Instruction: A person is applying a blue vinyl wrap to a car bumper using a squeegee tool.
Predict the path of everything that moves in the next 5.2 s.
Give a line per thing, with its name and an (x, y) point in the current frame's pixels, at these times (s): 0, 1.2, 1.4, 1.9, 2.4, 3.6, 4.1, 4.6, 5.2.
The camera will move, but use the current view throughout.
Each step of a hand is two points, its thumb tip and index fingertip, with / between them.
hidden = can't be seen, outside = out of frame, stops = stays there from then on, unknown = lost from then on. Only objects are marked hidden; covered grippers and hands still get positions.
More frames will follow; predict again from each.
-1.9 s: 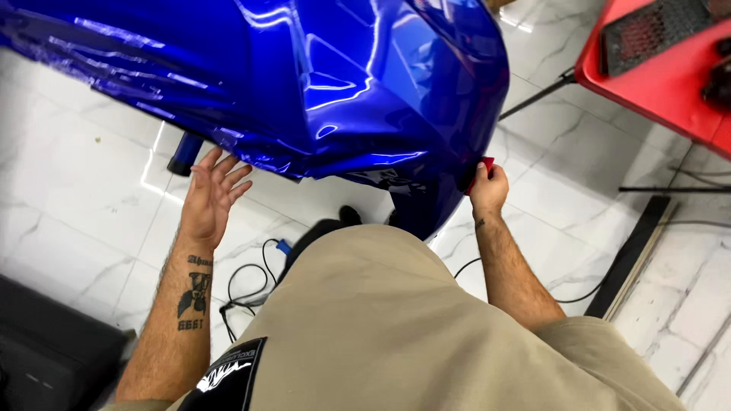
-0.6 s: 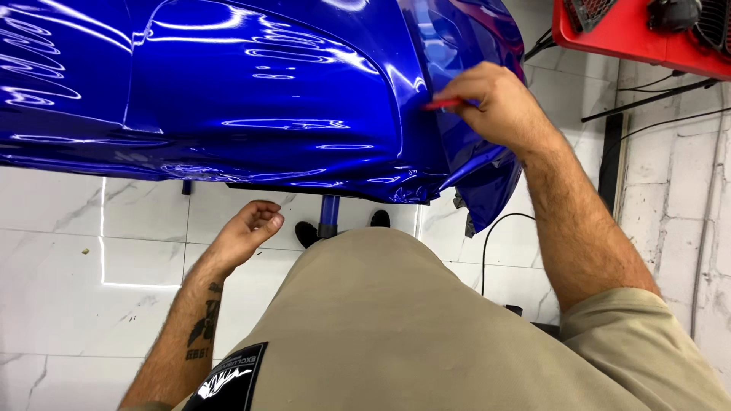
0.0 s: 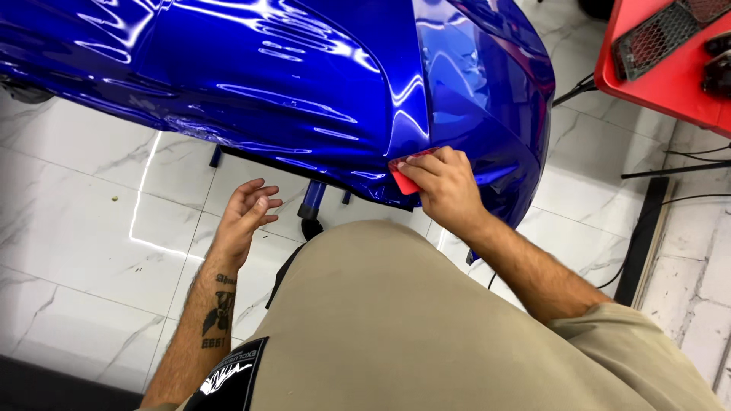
red squeegee: (409, 172) (396, 126) (390, 101) (404, 71) (420, 171) (385, 53) outside outside (377, 25)
left hand: (263, 199)/(261, 183) (307, 192)/(311, 157) (303, 191)/(312, 160) (304, 188)/(308, 158) (305, 196)/(308, 162) (142, 276)/(140, 277) unknown
right hand: (413, 175)/(399, 170) (394, 126)/(384, 121) (403, 98)/(381, 92) (403, 64)/(395, 64) (425, 173)/(405, 176) (392, 56)/(385, 44) outside outside (375, 19)/(371, 9)

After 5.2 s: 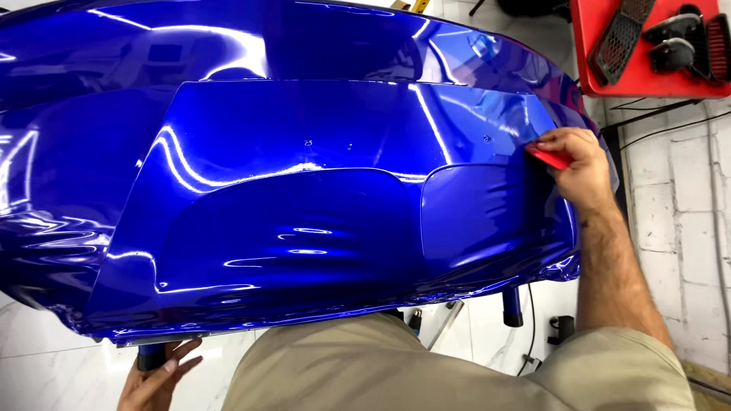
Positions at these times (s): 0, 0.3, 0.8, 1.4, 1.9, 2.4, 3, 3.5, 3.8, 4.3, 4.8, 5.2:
red squeegee: (548, 156) (499, 116) (472, 86) (528, 102) (365, 74) (292, 104) (189, 146) (129, 326) (181, 162) (198, 141) (121, 277) (222, 210)
left hand: (178, 363)/(177, 329) (167, 360)/(145, 321) (165, 356)/(159, 326) (173, 343)/(168, 328) (183, 345)/(174, 325) (187, 343)/(180, 318) (171, 348)/(178, 324) (129, 356)/(148, 331) (30, 386)/(54, 370) outside (45, 371)/(47, 367) (21, 364)/(23, 362)
right hand: (537, 149)/(541, 146) (485, 117)/(492, 113) (477, 86)/(464, 84) (521, 116)/(526, 113) (379, 94)/(384, 87) (212, 101)/(221, 100) (216, 158)/(216, 150) (143, 329)/(136, 312) (190, 184)/(200, 174) (204, 144)/(193, 129) (132, 277)/(124, 261) (211, 199)/(232, 184)

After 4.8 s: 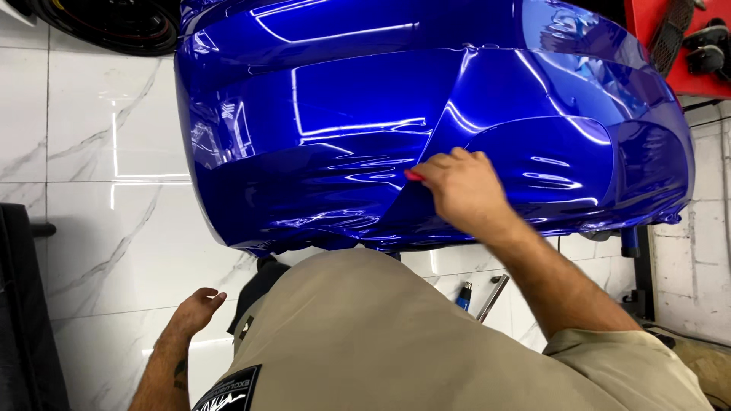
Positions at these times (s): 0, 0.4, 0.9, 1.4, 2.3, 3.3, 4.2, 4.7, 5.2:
red squeegee: (416, 176) (467, 135) (451, 150) (451, 127) (463, 105) (435, 94) (410, 142) (434, 75) (476, 115)
left hand: (226, 292)/(215, 294) (196, 289)/(186, 292) (177, 231)/(169, 232) (171, 210)/(169, 212) (146, 237)/(141, 240) (166, 236)/(161, 239) (168, 239)/(160, 239) (157, 238)/(149, 237) (205, 169)/(204, 165)
right hand: (430, 175)/(418, 165) (465, 125)/(476, 115) (437, 146)/(461, 133) (448, 118)/(464, 114) (462, 90)/(479, 88) (430, 84)/(446, 81) (417, 137)/(408, 134) (438, 69)/(429, 73) (476, 118)/(465, 108)

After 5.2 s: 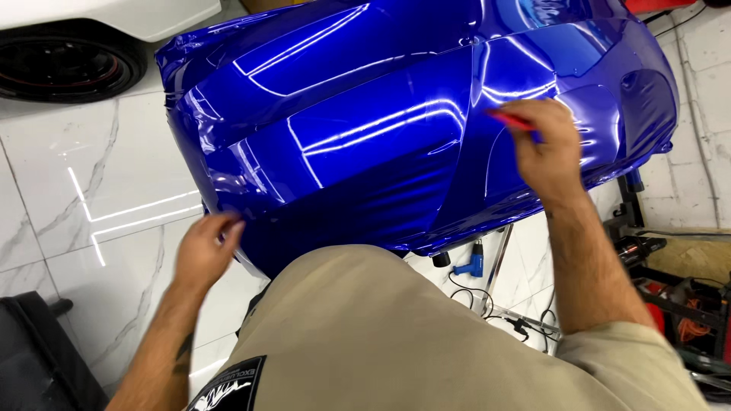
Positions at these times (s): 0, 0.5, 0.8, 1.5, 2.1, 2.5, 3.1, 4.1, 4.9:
red squeegee: (512, 120) (543, 208) (548, 208) (560, 218) (548, 211) (551, 222) (552, 228) (531, 223) (345, 236)
left hand: (245, 226)/(242, 221) (444, 187)/(452, 132) (443, 189)/(453, 137) (467, 179)/(458, 138) (448, 188)/(456, 136) (424, 149)/(429, 133) (461, 137)/(451, 109) (434, 236)/(437, 208) (334, 232)/(332, 232)
right hand: (510, 121)/(500, 117) (532, 208)/(541, 196) (538, 207)/(547, 195) (550, 219)/(559, 208) (537, 211)/(545, 200) (542, 224)/(550, 213) (546, 227)/(553, 215) (520, 222)/(529, 209) (444, 190)/(453, 205)

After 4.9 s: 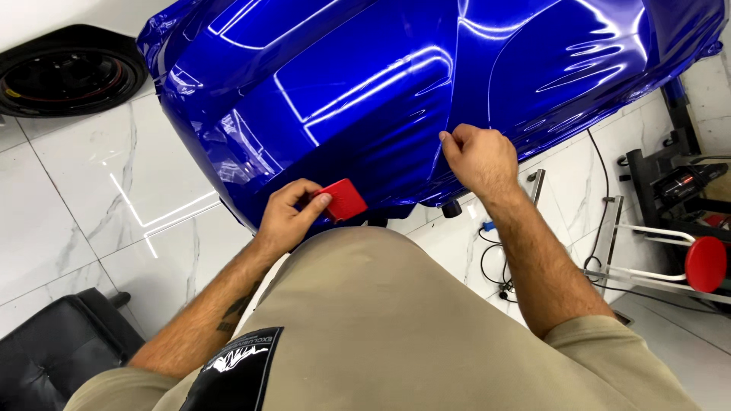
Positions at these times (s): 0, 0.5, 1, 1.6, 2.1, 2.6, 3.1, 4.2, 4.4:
red squeegee: (342, 200) (312, 211) (305, 207) outside (358, 120) (368, 43) outside (242, 123) outside
left hand: (329, 197)/(328, 197) (303, 204)/(302, 206) (296, 202)/(295, 201) (289, 216)/(290, 208) (270, 263)/(265, 263) (257, 282)/(251, 279) (125, 289)/(119, 291) (119, 297)/(116, 297) (115, 318)/(112, 321)
right hand: (442, 138)/(454, 153) (428, 179)/(439, 194) (418, 192)/(434, 186) (443, 16)/(436, 3) (371, 112)/(367, 105) (379, 41)/(375, 34) (429, 19)/(431, 11) (257, 123)/(258, 118) (406, 1)/(409, 1)

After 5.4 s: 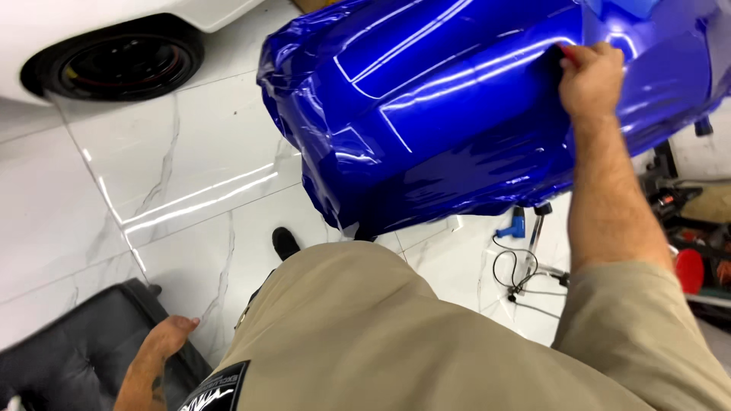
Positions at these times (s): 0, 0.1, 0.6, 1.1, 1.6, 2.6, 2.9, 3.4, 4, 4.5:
red squeegee: (568, 53) (531, 78) (375, 168) (435, 110) (343, 200) (337, 143) (343, 173) (334, 209) (351, 151) (349, 197)
left hand: (200, 317)/(190, 325) (199, 310)/(189, 319) (207, 261)/(194, 262) (215, 282)/(204, 283) (203, 289)/(191, 292) (135, 282)/(125, 284) (59, 269)/(48, 271) (47, 256)/(34, 256) (63, 240)/(54, 239) (73, 304)/(60, 307)
right hand: (561, 59)/(559, 44) (536, 84)/(532, 72) (386, 176)/(383, 162) (441, 120)/(443, 108) (353, 203)/(350, 193) (349, 148)/(344, 133) (344, 176)/(340, 167) (340, 209)/(339, 206) (358, 151)/(358, 141) (351, 195)/(349, 190)

